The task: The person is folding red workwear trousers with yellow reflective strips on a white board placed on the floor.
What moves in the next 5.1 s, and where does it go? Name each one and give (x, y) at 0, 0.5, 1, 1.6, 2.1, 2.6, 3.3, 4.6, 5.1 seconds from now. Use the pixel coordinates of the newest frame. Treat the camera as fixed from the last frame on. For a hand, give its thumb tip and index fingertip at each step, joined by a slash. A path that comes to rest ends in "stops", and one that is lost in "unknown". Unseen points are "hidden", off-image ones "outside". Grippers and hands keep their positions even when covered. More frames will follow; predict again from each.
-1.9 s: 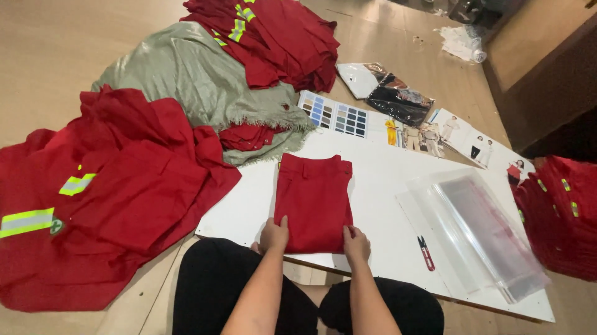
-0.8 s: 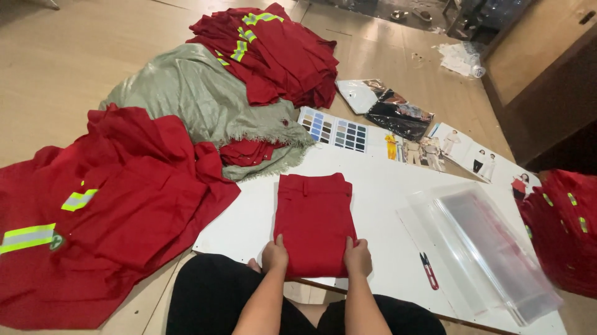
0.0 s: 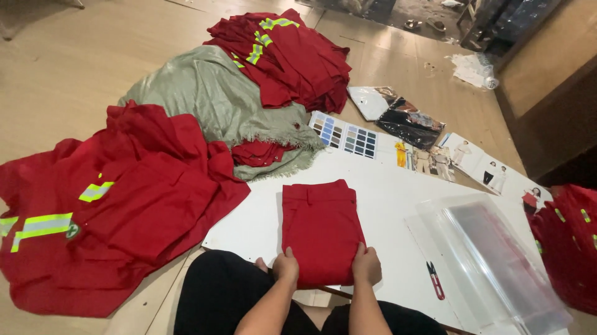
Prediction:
red work trousers: (322, 234) (321, 234) (320, 241) (320, 241) (320, 245) (352, 200) (329, 213) (326, 210) (325, 208)
left hand: (286, 250)/(292, 259) (285, 253)/(289, 264) (317, 227)/(317, 206) (312, 231)/(305, 208) (301, 217)/(283, 206) (312, 194)/(309, 183) (315, 295)/(318, 266) (311, 268)/(309, 260) (303, 236)/(297, 236)
right hand: (364, 244)/(360, 256) (307, 252)/(316, 233) (316, 236)/(322, 218) (318, 207)/(327, 192) (338, 217)/(351, 213) (378, 211)/(386, 193) (326, 257)/(324, 240) (320, 257)/(315, 241) (319, 242)/(318, 237)

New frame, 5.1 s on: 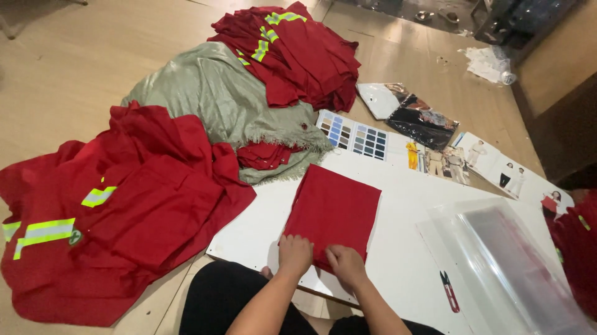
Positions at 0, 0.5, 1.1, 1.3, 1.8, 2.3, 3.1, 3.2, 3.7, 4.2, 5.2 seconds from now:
red work trousers: (332, 217) (331, 221) (331, 221) (331, 221) (332, 224) (336, 231) (342, 253) (339, 251) (342, 250) (340, 247) (337, 256)
left hand: (309, 244)/(304, 244) (316, 243)/(307, 224) (315, 233)/(314, 216) (316, 230)/(312, 211) (312, 232)/(302, 209) (295, 240)/(289, 236) (304, 231)/(294, 228) (300, 244)/(292, 243) (312, 250)/(299, 254) (305, 251)/(297, 256) (308, 273)/(295, 275)
right hand: (327, 252)/(325, 247) (332, 241)/(352, 234) (317, 215)/(327, 202) (337, 202)/(358, 192) (340, 249)/(370, 244) (366, 262)/(374, 251) (385, 250)/(395, 245) (373, 262)/(384, 259) (366, 263)/(370, 267) (379, 261)/(378, 269) (347, 275)/(360, 259)

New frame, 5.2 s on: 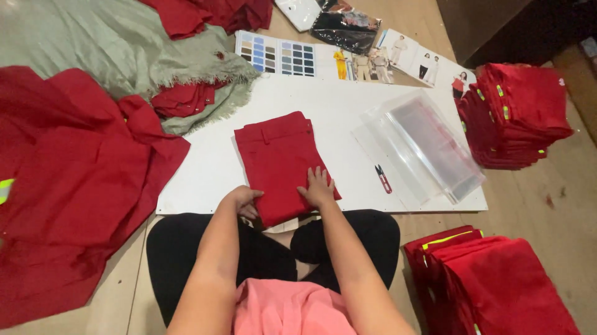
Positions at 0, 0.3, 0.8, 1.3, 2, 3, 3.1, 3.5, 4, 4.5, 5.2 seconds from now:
red work trousers: (285, 167) (288, 160) (292, 171) (285, 152) (308, 163) (423, 173) (484, 203) outside (540, 295) (533, 288) (533, 288)
left hand: (263, 190)/(252, 196) (276, 194)/(269, 207) (267, 177)/(257, 184) (257, 176)/(251, 176) (269, 181)/(263, 180) (373, 164)/(371, 155) (422, 181)/(423, 172) (530, 248)/(532, 239) (491, 241)/(497, 224) (508, 270)/(512, 241) (424, 233)/(427, 197)
right hand: (299, 183)/(310, 166) (298, 176)/(306, 157) (284, 212)/(292, 177) (303, 199)/(287, 184) (336, 183)/(349, 173) (449, 212)/(470, 207) (496, 251)/(528, 254) outside outside (544, 287)/(567, 296) (541, 264)/(590, 272)

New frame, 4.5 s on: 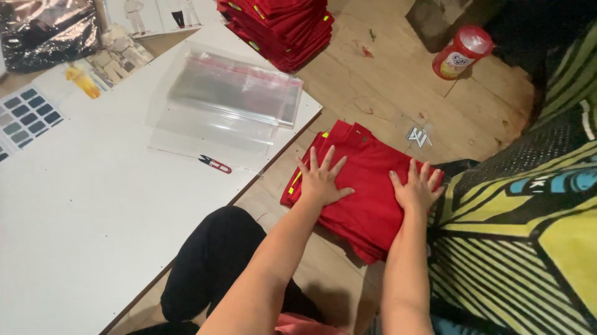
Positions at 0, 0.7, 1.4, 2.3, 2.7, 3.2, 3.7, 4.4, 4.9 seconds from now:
red work trousers: outside outside outside outside outside outside (77, 238) (76, 249) (84, 240)
left hand: (354, 190)/(344, 157) (271, 218)/(251, 181) outside outside outside outside (116, 288)/(97, 265) (70, 287)/(48, 277) (75, 273)/(64, 265)
right hand: (393, 171)/(414, 160) (369, 167)/(401, 144) (59, 328)/(45, 299) (66, 334)/(54, 304) outside/(53, 306) outside/(49, 310) (125, 223)/(140, 211) (104, 271)/(108, 232) (116, 243)/(119, 231)

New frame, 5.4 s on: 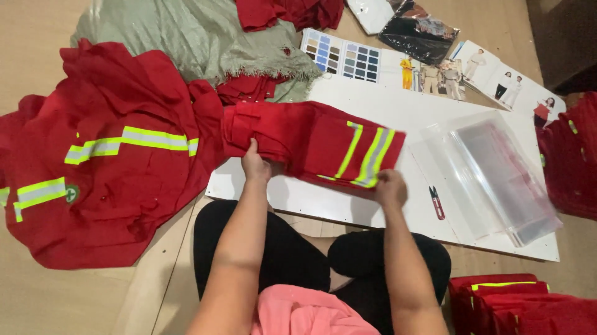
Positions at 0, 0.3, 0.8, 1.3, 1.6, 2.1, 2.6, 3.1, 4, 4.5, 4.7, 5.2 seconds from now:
red work trousers: (312, 144) (353, 153) (350, 153) (354, 158) (351, 156) (346, 156) (338, 154) (353, 160) stops
left hand: (251, 138)/(250, 137) (251, 156)/(236, 154) (268, 163)/(253, 156) (269, 164)/(263, 163) (264, 157)/(260, 155) (258, 155)/(253, 155) (215, 139)/(210, 137) (227, 149)/(208, 145) (237, 139)/(219, 145) (300, 159)/(304, 159) (313, 188)/(320, 185) (283, 165)/(267, 150)
right hand: (383, 180)/(380, 176) (433, 199)/(440, 188) (378, 184)/(401, 175) (380, 188)/(392, 180) (378, 183)/(397, 180) (370, 182)/(385, 180) (477, 188)/(478, 186) (407, 179)/(420, 171) (318, 210)/(314, 205) (311, 186)/(331, 152) (323, 175)/(332, 159) (303, 172)/(324, 161)

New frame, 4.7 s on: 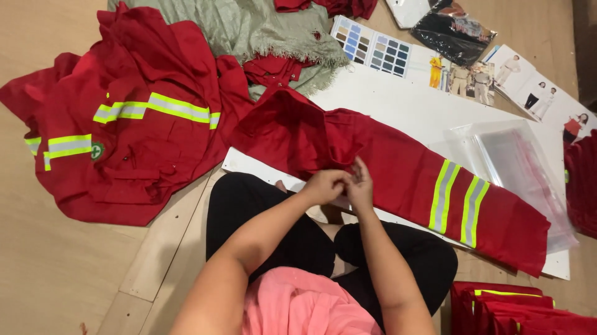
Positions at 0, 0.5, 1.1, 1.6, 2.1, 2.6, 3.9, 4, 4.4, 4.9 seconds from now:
red work trousers: (384, 166) (381, 165) (398, 176) (407, 179) (407, 181) (415, 183) (406, 177) stops
left hand: (337, 185)/(344, 182) (306, 159)/(292, 143) (274, 131)/(276, 139) (280, 145)/(267, 133) (276, 137)/(277, 134) (298, 152)/(301, 150) (317, 149)/(316, 149) (317, 148)/(316, 148) (320, 170)/(318, 152) (328, 200)/(346, 168)
right hand: (347, 174)/(358, 158) (326, 168)/(348, 160) (401, 194)/(395, 197) (411, 196)/(417, 183) (427, 199)/(413, 195) (418, 207)/(414, 197) (420, 181)/(418, 185) (419, 181)/(418, 185) (417, 189)/(422, 188) (402, 191)/(407, 190)

